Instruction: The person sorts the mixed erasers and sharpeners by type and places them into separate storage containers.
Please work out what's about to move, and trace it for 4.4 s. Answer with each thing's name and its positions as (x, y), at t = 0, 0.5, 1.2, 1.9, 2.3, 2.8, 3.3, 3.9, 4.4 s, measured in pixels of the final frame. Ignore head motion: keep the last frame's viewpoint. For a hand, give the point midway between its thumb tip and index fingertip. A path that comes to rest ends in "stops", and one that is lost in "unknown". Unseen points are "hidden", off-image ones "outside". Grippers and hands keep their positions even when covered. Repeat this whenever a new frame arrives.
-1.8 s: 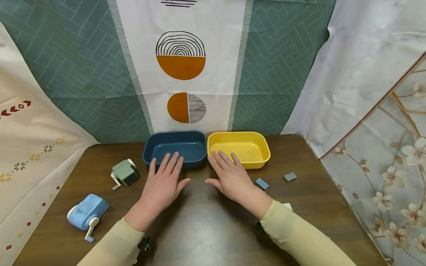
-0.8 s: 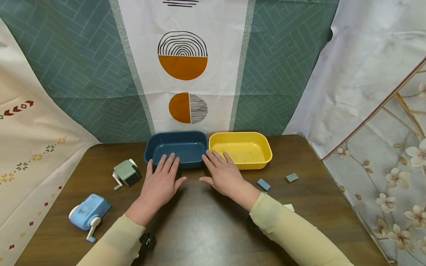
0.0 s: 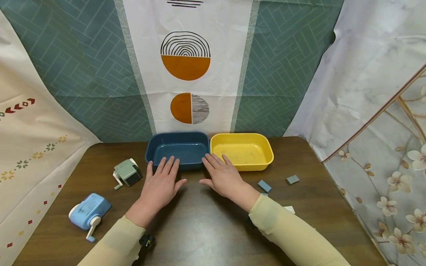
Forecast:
left hand: (179, 171) (182, 174) (182, 176) (179, 173) (173, 172) (160, 169) (144, 166) (129, 165) (127, 166)

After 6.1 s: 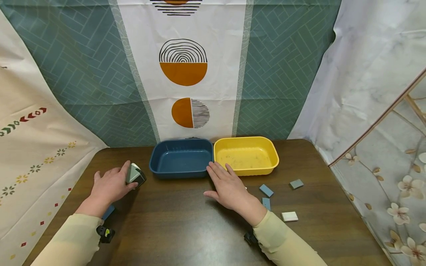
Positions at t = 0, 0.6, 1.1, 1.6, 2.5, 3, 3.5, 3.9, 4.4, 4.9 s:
green hand-crank pencil sharpener: (134, 174) (134, 175) (133, 174) (132, 168) (140, 160) (151, 156) (159, 153) (165, 152) (168, 151) (171, 150)
left hand: (129, 174) (129, 175) (128, 173) (127, 167) (138, 160) (148, 157) (157, 153) (162, 152) (165, 150) (168, 150)

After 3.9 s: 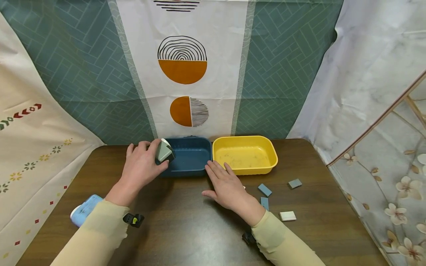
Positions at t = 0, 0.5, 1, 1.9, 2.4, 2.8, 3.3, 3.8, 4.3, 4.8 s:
green hand-crank pencil sharpener: (164, 151) (167, 150) (170, 149) (172, 152) (173, 153) (173, 154) (173, 155) (174, 156) stops
left hand: (160, 151) (164, 149) (167, 149) (169, 151) (170, 153) (170, 153) (170, 154) (171, 155) (170, 151) (169, 148)

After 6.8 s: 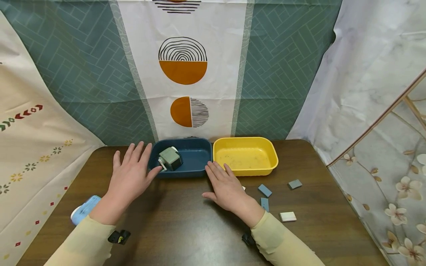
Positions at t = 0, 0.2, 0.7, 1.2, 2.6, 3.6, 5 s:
left hand: (153, 157) (150, 159) (141, 163) (132, 170) (112, 184) (99, 196) (94, 204)

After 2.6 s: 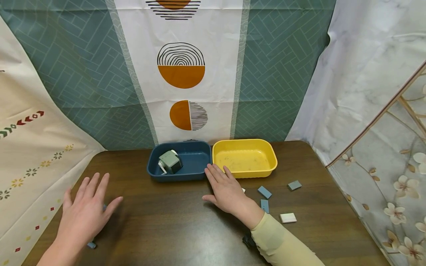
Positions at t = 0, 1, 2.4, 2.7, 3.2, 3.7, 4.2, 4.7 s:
light blue hand-crank pencil sharpener: (104, 208) (104, 208) (104, 208) (104, 208) (104, 208) (97, 220) stops
left hand: (112, 187) (100, 199) (94, 207) (94, 209) (94, 211) (93, 212) stops

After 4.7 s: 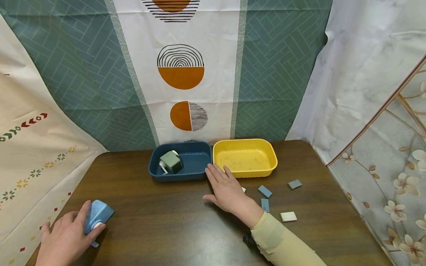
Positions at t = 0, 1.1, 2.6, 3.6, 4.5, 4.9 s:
light blue hand-crank pencil sharpener: (96, 216) (102, 209) (120, 187) (142, 169) (158, 159) (165, 157)
left hand: (93, 213) (99, 205) (117, 186) (140, 168) (157, 158) (166, 155)

